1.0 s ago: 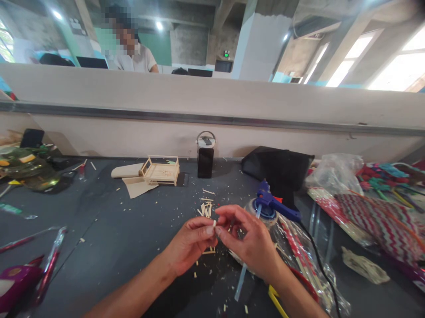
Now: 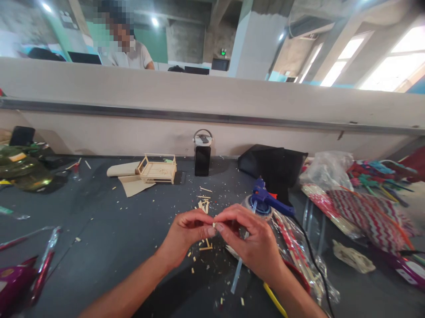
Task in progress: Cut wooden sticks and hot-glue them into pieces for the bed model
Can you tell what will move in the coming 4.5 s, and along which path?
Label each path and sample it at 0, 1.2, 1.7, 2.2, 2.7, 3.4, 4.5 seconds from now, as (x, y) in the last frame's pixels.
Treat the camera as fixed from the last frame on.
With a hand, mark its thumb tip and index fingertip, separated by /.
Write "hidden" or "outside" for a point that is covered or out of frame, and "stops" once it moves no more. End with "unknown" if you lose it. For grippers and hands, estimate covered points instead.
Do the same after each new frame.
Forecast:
small glued wooden stick assembly: (214, 224) (214, 222) (214, 225) (210, 220) (198, 213) (192, 210) (195, 214)
blue hot glue gun: (267, 198) (267, 198) (267, 198) (267, 198) (266, 199) hidden (254, 231)
left hand: (216, 233)/(215, 225) (216, 230)/(216, 219) (218, 233)/(217, 226) (213, 227)/(212, 223) (199, 220)/(198, 216) (193, 217)/(193, 211) (199, 222)/(196, 216)
right hand: (218, 224)/(214, 225) (221, 222)/(219, 226) (220, 223)/(215, 225) (237, 215)/(229, 209) (266, 205)/(269, 190) unknown

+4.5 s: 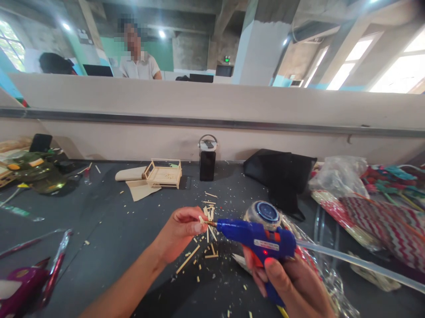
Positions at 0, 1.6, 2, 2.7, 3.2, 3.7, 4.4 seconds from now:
small glued wooden stick assembly: (201, 220) (199, 216) (189, 208) (185, 210) (189, 212) (192, 214) (200, 222)
blue hot glue gun: (262, 240) (296, 202) (266, 207) (270, 209) stops
left hand: (205, 228)/(202, 222) (203, 224)/(201, 220) (191, 216)/(190, 210) (186, 220)/(187, 212) (190, 221)/(189, 211) (193, 223)/(193, 214) (202, 230)/(203, 225)
right hand: (267, 257)/(258, 279) (279, 217)/(283, 188) (268, 212)/(265, 190) (219, 227)/(217, 232) (192, 245)/(193, 250) (193, 246)/(191, 250) (213, 229)/(211, 231)

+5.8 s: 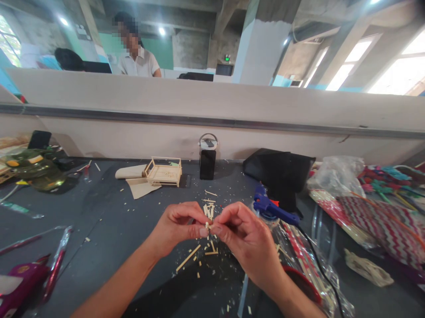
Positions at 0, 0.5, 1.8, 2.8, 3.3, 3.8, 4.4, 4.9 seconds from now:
small glued wooden stick assembly: (207, 226) (207, 227) (205, 222) (190, 203) (207, 219) (211, 222) (215, 225) (211, 222)
left hand: (209, 235)/(208, 225) (208, 236)/(208, 227) (205, 230)/(205, 225) (192, 211)/(190, 207) (210, 225)/(209, 218) (213, 229)/(212, 223) (216, 237)/(217, 221) (213, 228)/(211, 223)
right hand: (212, 224)/(220, 228) (211, 225)/(220, 229) (213, 228)/(209, 229) (238, 241)/(240, 251) (226, 236)/(222, 228) (221, 227)/(219, 228) (223, 228)/(220, 233) (235, 223)/(231, 220)

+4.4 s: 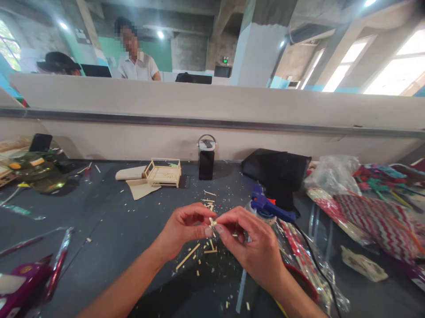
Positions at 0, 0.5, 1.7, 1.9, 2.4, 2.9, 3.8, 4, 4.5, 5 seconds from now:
small glued wooden stick assembly: (212, 223) (209, 219) (194, 207) stops
blue hot glue gun: (267, 206) (267, 206) (269, 230) (257, 227) (253, 228) (252, 227) (252, 229) (252, 229) (254, 229) (276, 223)
left hand: (214, 234)/(215, 219) (211, 226)/(209, 221) (197, 212)/(196, 209) (196, 213)/(195, 208) (196, 214)/(196, 209) (197, 215)/(196, 210) (197, 214)/(196, 210) (197, 214)/(196, 210) (197, 215)/(196, 210) (197, 213)/(198, 213)
right hand: (221, 225)/(217, 229) (232, 220)/(228, 217) (265, 234)/(253, 221) (254, 232)/(243, 216) (247, 231)/(237, 216) (245, 232)/(236, 218) (245, 232)/(236, 220) (245, 232)/(236, 221) (246, 234)/(238, 222) (270, 232)/(258, 205)

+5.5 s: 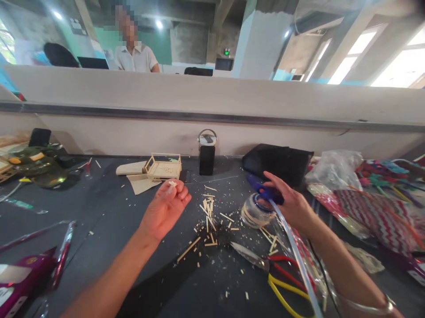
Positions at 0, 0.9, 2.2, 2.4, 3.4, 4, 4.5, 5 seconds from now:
small glued wooden stick assembly: (173, 184) (187, 194) (191, 194) (192, 194) (190, 192) (192, 194) (193, 195) (198, 201)
blue hot glue gun: (267, 192) (267, 200) stops
left hand: (177, 188)/(176, 187) (190, 200)/(189, 196) (195, 200)/(193, 198) (195, 201)/(193, 198) (193, 199)/(192, 196) (195, 201)/(193, 198) (196, 201)/(194, 198) (202, 208)/(200, 205)
right hand: (262, 196)/(263, 173) (225, 236)/(216, 236) (211, 246)/(207, 247) (210, 231)/(206, 234) (223, 231)/(224, 241) (282, 271)/(278, 267) (253, 295)/(250, 299) (302, 249)/(301, 245)

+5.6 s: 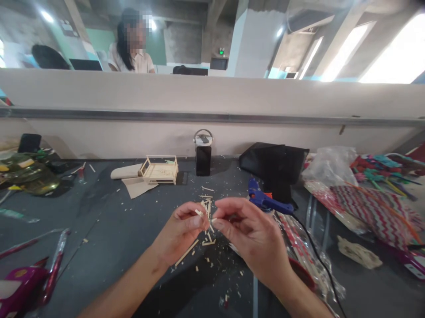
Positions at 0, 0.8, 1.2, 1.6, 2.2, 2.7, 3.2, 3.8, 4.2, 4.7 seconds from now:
tiny cut wooden stick piece: (214, 220) (206, 216) (205, 217) (204, 216) hidden hidden hidden hidden hidden hidden
left hand: (202, 219)/(201, 215) (202, 221)/(203, 214) (202, 221)/(202, 215) (202, 221)/(201, 216) (201, 220)/(204, 209) (204, 223)/(206, 217) (206, 225)/(207, 220) (197, 213)/(199, 212) (199, 213)/(200, 209) (198, 210)/(198, 205)
right hand: (217, 220)/(215, 211) (212, 216)/(212, 208) (211, 216)/(210, 212) (211, 217)/(207, 218) (211, 216)/(208, 209) (212, 218)/(208, 209) (212, 220)/(206, 211) (217, 219)/(215, 204) (210, 223)/(206, 223) (221, 213)/(217, 209)

